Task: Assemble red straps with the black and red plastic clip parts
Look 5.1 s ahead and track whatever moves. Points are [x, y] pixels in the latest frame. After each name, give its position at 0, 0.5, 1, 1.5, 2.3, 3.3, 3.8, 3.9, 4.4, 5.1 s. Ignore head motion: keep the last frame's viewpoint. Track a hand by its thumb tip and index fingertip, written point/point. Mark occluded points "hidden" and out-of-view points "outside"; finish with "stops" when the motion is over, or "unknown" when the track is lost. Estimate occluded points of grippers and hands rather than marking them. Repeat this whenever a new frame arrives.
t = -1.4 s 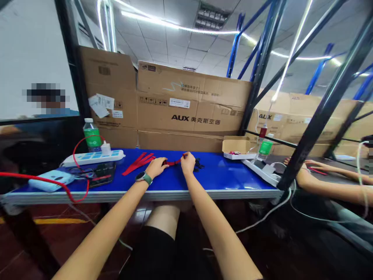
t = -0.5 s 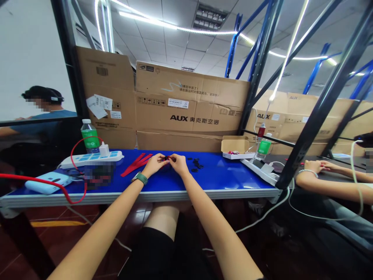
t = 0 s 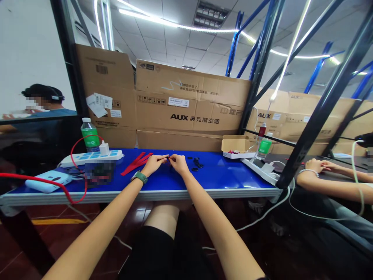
right hand: [170, 159]/[168, 160] [169, 157]/[169, 161] [168, 158]/[167, 159] [167, 161]/[166, 156] [168, 161]/[168, 154] [168, 157]/[174, 153] [171, 155]/[171, 152] [169, 156]/[169, 154] [168, 157]/[168, 156] [168, 158]/[169, 158]

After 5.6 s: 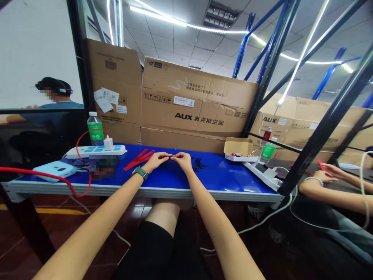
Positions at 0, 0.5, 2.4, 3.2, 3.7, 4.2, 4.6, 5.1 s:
red strap with clips: [170, 156] [169, 155] [163, 161] [170, 159] [180, 155] stops
red strap: [140, 159] [140, 159] [140, 159] [140, 159] [164, 161] [175, 169] [176, 168] [168, 169]
black plastic clip: hidden hidden hidden hidden hidden hidden [185, 155] [168, 156]
right hand: [171, 157]/[173, 157] [170, 157]/[172, 155] [164, 165]/[164, 161] [176, 161]/[169, 160] [182, 161]/[185, 157] [188, 161]/[186, 158] [186, 158]/[184, 157] [169, 159]/[168, 157]

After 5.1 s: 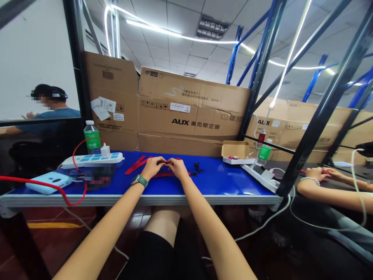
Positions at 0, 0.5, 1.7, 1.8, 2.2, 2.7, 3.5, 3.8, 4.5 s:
red strap: [166, 175] [174, 173] [174, 172] [174, 172] [174, 172] [172, 174] [164, 177] [162, 179] [171, 178]
black plastic clip: [166, 162] [153, 159] [159, 162] [160, 163] [161, 161] [163, 162] [166, 164] [165, 164] [173, 164]
left hand: [164, 163]/[166, 162] [155, 161]/[156, 159] [162, 165]/[165, 161] [162, 165]/[165, 162] [162, 165]/[165, 159] [164, 167]/[164, 161] [164, 164]/[166, 164] [163, 164]/[165, 164] [171, 173]/[170, 173]
right hand: [166, 165]/[165, 163] [161, 171]/[160, 171] [168, 166]/[166, 166] [168, 166]/[166, 166] [168, 164]/[168, 158] [167, 163]/[166, 164] [170, 164]/[165, 164] [170, 164]/[165, 165] [174, 162]/[171, 162]

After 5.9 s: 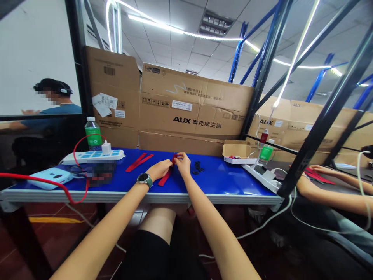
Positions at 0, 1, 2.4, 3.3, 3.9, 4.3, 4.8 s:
red strap: [166, 175] [159, 173] [165, 166] [166, 168] [168, 166] [167, 167] [170, 170]
black plastic clip: [176, 158] [168, 160] [160, 166] stops
left hand: [170, 168]/[173, 169] [167, 160]/[168, 160] [155, 164]/[160, 163] [155, 163]/[159, 159] [161, 165]/[161, 166] [161, 165]/[162, 168] [157, 162]/[159, 159]
right hand: [175, 158]/[176, 155] [171, 161]/[168, 161] [168, 169]/[168, 161] [174, 164]/[173, 162] [164, 169]/[166, 164] [163, 170]/[165, 166] [186, 164]/[191, 159]

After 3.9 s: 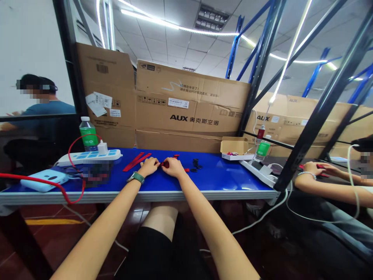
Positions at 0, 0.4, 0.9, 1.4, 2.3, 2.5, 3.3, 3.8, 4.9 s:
red strap: [166, 164] [165, 165] [168, 168] [170, 173] [166, 164] [166, 164] [165, 161] [166, 160] [166, 164]
black plastic clip: [197, 166] [197, 166] hidden hidden [176, 156] [174, 156] [172, 154] [168, 160] [169, 162]
left hand: [159, 163]/[159, 164] [159, 164]/[160, 166] [154, 161]/[156, 158] [171, 173]/[168, 171] [165, 165]/[167, 165] [164, 164]/[166, 165] [163, 161]/[165, 163] [165, 159]/[166, 162] [168, 168]/[169, 162]
right hand: [162, 168]/[164, 163] [161, 169]/[162, 164] [184, 162]/[189, 157] [190, 161]/[191, 160] [178, 157]/[177, 155] [176, 156]/[175, 154] [172, 156]/[173, 156] [169, 159]/[169, 163] [170, 164]/[170, 163]

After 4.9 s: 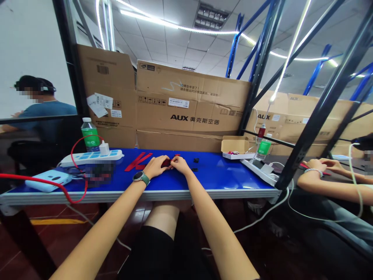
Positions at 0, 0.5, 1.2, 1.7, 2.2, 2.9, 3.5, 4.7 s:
left hand: [169, 168]/[170, 162] [169, 168]/[169, 160] [168, 165]/[167, 164] [165, 157]/[166, 157] [167, 159]/[167, 161] [164, 154]/[166, 155] [165, 159]/[167, 160] [170, 163]/[168, 157]
right hand: [171, 164]/[171, 163] [177, 159]/[177, 159] [174, 158]/[172, 158] [169, 159]/[167, 158] [168, 159]/[166, 161] [169, 157]/[167, 157] [165, 158]/[167, 158] [167, 157]/[170, 152]

